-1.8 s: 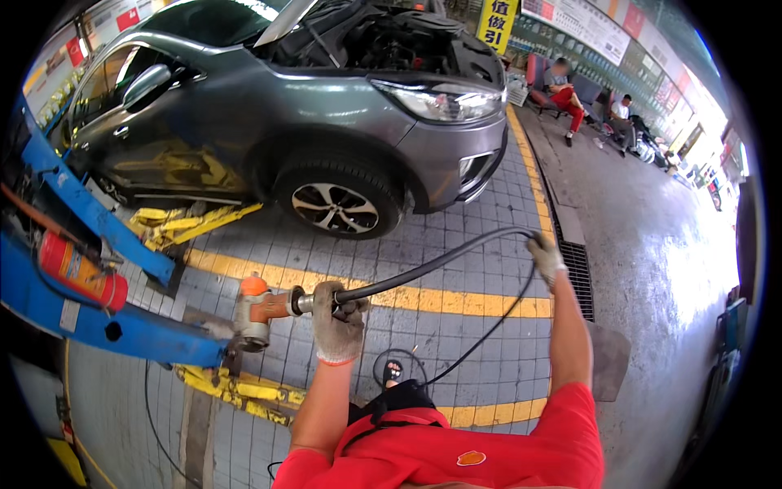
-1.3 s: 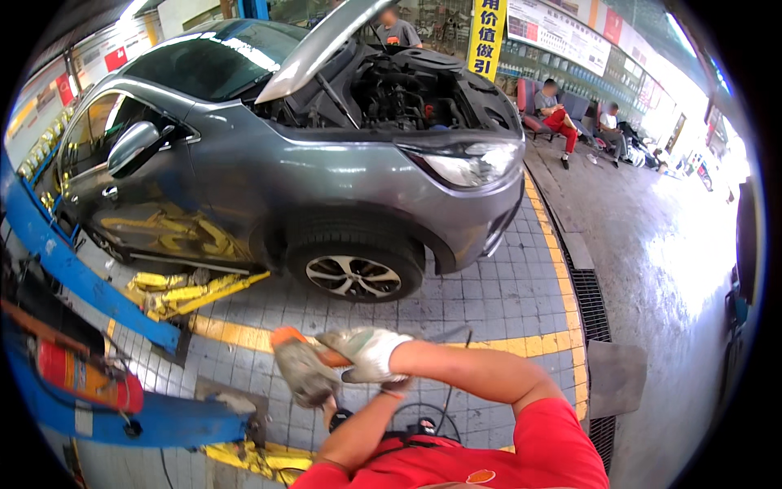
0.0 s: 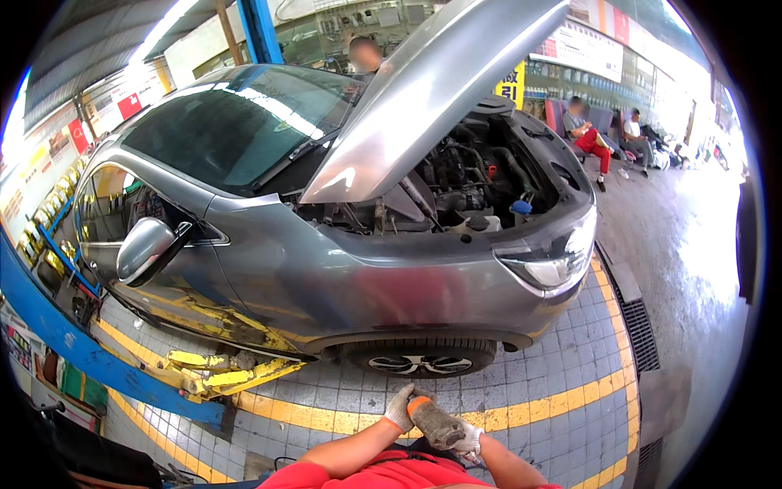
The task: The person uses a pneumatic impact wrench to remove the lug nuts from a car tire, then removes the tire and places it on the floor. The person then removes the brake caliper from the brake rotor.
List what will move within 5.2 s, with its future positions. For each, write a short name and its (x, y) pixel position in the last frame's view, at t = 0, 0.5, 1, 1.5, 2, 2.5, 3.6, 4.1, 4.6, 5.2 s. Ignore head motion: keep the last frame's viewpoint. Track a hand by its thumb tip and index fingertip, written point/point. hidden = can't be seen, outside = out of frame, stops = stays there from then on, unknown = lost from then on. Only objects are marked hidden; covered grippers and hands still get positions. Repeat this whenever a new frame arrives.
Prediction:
orange and grey pneumatic impact wrench: (436, 423) (449, 399) (427, 409) (422, 416) (414, 433) (405, 447) (421, 391) (422, 381) stops
left hand: (411, 385)/(424, 394) (437, 379)/(447, 383) (417, 379)/(429, 388) (416, 387)/(425, 393) (406, 397)/(413, 406) (398, 408)/(402, 416) (425, 367)/(426, 372) (420, 359)/(428, 363) (420, 361)/(429, 364) (423, 367)/(429, 367)
right hand: (432, 443)/(427, 428) (421, 392)/(417, 381) (414, 417)/(412, 410) (415, 437)/(412, 427) (416, 448)/(417, 436) (409, 456)/(403, 443) (428, 390)/(429, 381) (429, 381)/(432, 373) (429, 383)/(431, 374) (432, 378)/(427, 374)

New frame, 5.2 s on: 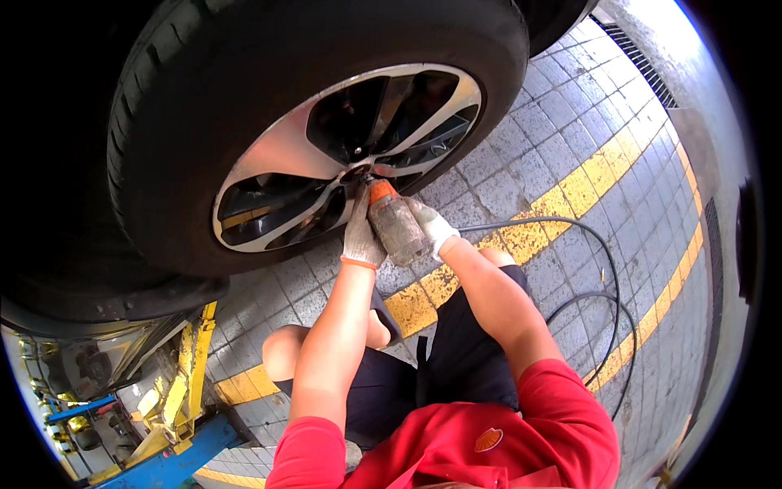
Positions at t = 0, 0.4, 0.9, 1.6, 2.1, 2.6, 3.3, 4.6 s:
orange and grey pneumatic impact wrench: (396, 224) (390, 227) (391, 227) (387, 227) (391, 234) (417, 242) (433, 286) (417, 214)
left hand: (363, 189)/(377, 184) (353, 188)/(376, 189) (353, 187)/(379, 191) (360, 190)/(369, 185) (359, 188)/(378, 188) (388, 196)/(406, 195) (412, 261)/(425, 265) (388, 161)/(395, 159)
right hand: (401, 202)/(388, 201) (394, 209)/(381, 205) (395, 210)/(381, 206) (395, 209)/(381, 206) (401, 214)/(386, 213) (422, 230)/(414, 216) (459, 297)/(443, 284) (427, 189)/(413, 187)

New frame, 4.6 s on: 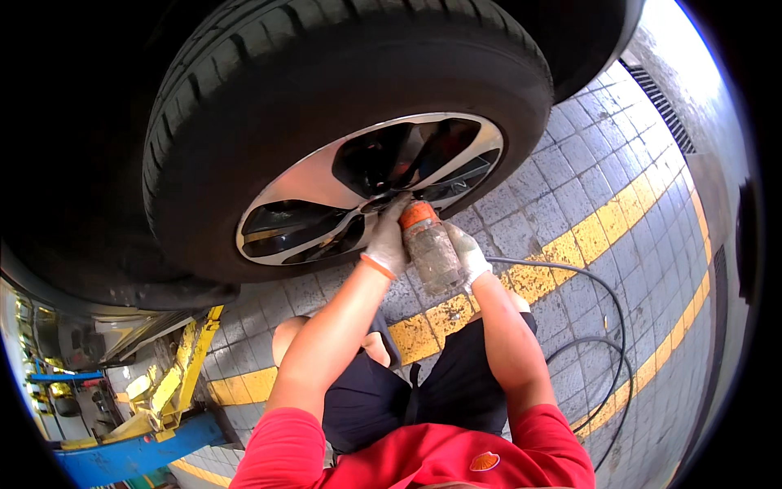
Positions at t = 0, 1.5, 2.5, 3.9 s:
orange and grey pneumatic impact wrench: (430, 248) (435, 246) (430, 251) (455, 272)
right hand: (442, 225)/(429, 222) (413, 254)/(404, 238) (407, 251)/(399, 244) (468, 261)/(460, 245)

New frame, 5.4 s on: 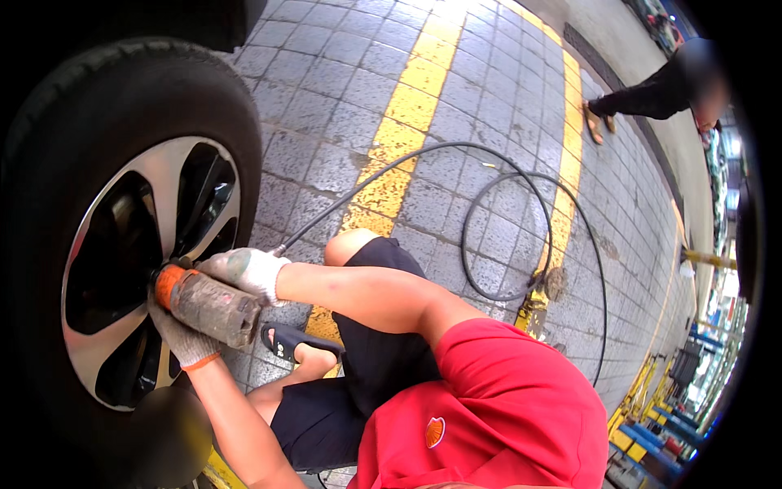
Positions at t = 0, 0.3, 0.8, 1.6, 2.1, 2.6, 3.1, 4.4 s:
orange and grey pneumatic impact wrench: (210, 307) (206, 306) (204, 308) (231, 315) (237, 324) (211, 329) (209, 331) (248, 330)
left hand: (151, 287)/(173, 262) (150, 289)/(169, 267) (151, 281)/(170, 266) (152, 278)/(172, 265) (167, 319)/(175, 299) (154, 312)/(164, 295) (153, 316)/(162, 300) (193, 316)/(200, 305)
right hand: (214, 290)/(199, 276) (213, 285)/(198, 275) (198, 286)/(194, 293) (229, 288)/(221, 294) (243, 309)/(221, 299) (223, 310)/(208, 296) (210, 309)/(204, 307) (258, 308)/(227, 296)

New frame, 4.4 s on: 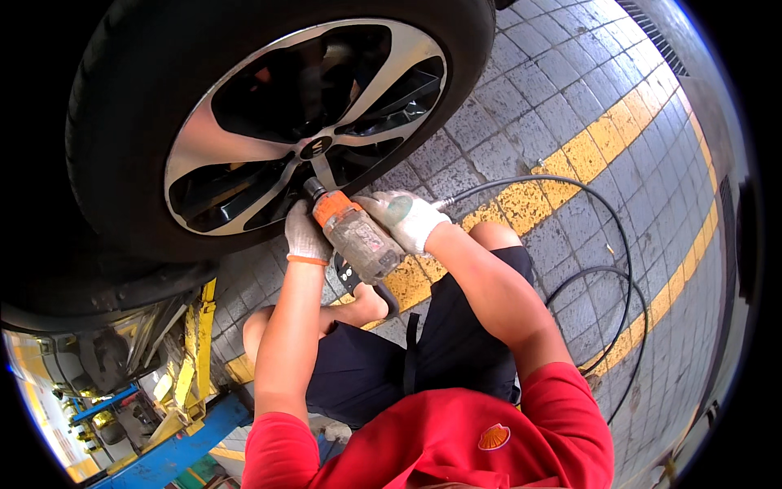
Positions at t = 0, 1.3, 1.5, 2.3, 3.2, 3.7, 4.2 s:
orange and grey pneumatic impact wrench: (357, 237) (336, 223) (345, 232) (537, 238) (565, 254) stops
handful of chrome lug nuts: hidden hidden hidden (316, 198) (363, 225) (387, 239) hidden
single chrome lug nut: (539, 161) (539, 161) (539, 161) (539, 161) (499, 200) hidden hidden
left hand: (305, 192)/(318, 187) (303, 164)/(315, 160) (300, 167)/(308, 160) (304, 178)/(310, 172) (453, 254)/(446, 246) (381, 224)/(392, 219) (289, 309)/(288, 309)
right hand: (376, 226)/(356, 197) (356, 213)/(345, 191) (369, 218)/(355, 199) (550, 232)/(540, 217) (505, 208)/(508, 199) (392, 243)/(377, 225) (404, 212)/(399, 200)

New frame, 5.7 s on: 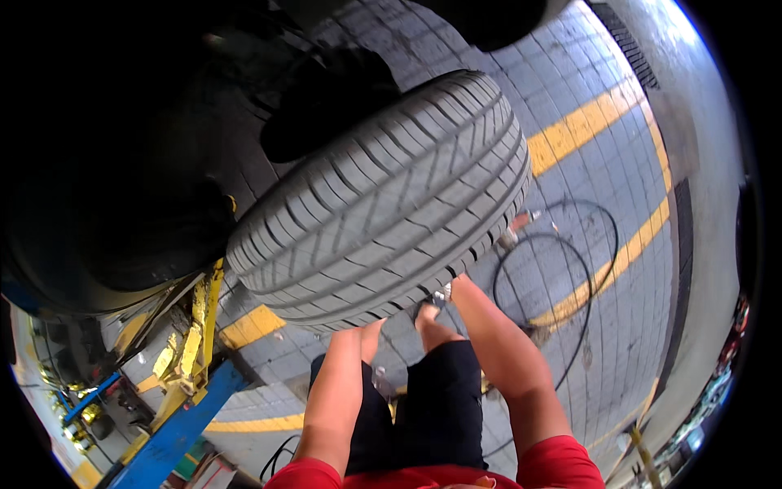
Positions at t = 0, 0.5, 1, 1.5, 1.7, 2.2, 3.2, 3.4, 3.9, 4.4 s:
car tire on alloy wheel: (381, 205) (421, 232) (413, 251) (407, 251) (418, 240) (476, 209) (569, 183) (588, 173) (616, 155) (605, 132)
left hand: (373, 272)/(373, 265) (379, 337)/(372, 306) (391, 283)/(394, 276) (375, 317)/(357, 281) (427, 258)/(407, 226) (436, 176)/(420, 152) (660, 152)/(627, 121) (683, 175)/(663, 143) (674, 184)/(669, 143) (483, 278)/(461, 268)
right hand: (409, 257)/(404, 246) (460, 281)/(446, 272) (458, 300)/(443, 289) (466, 301)/(447, 289) (500, 300)/(480, 286) (605, 261)/(581, 246) (667, 205)/(671, 194) (668, 208)/(677, 189) (690, 199)/(696, 190) (699, 145)/(698, 146)

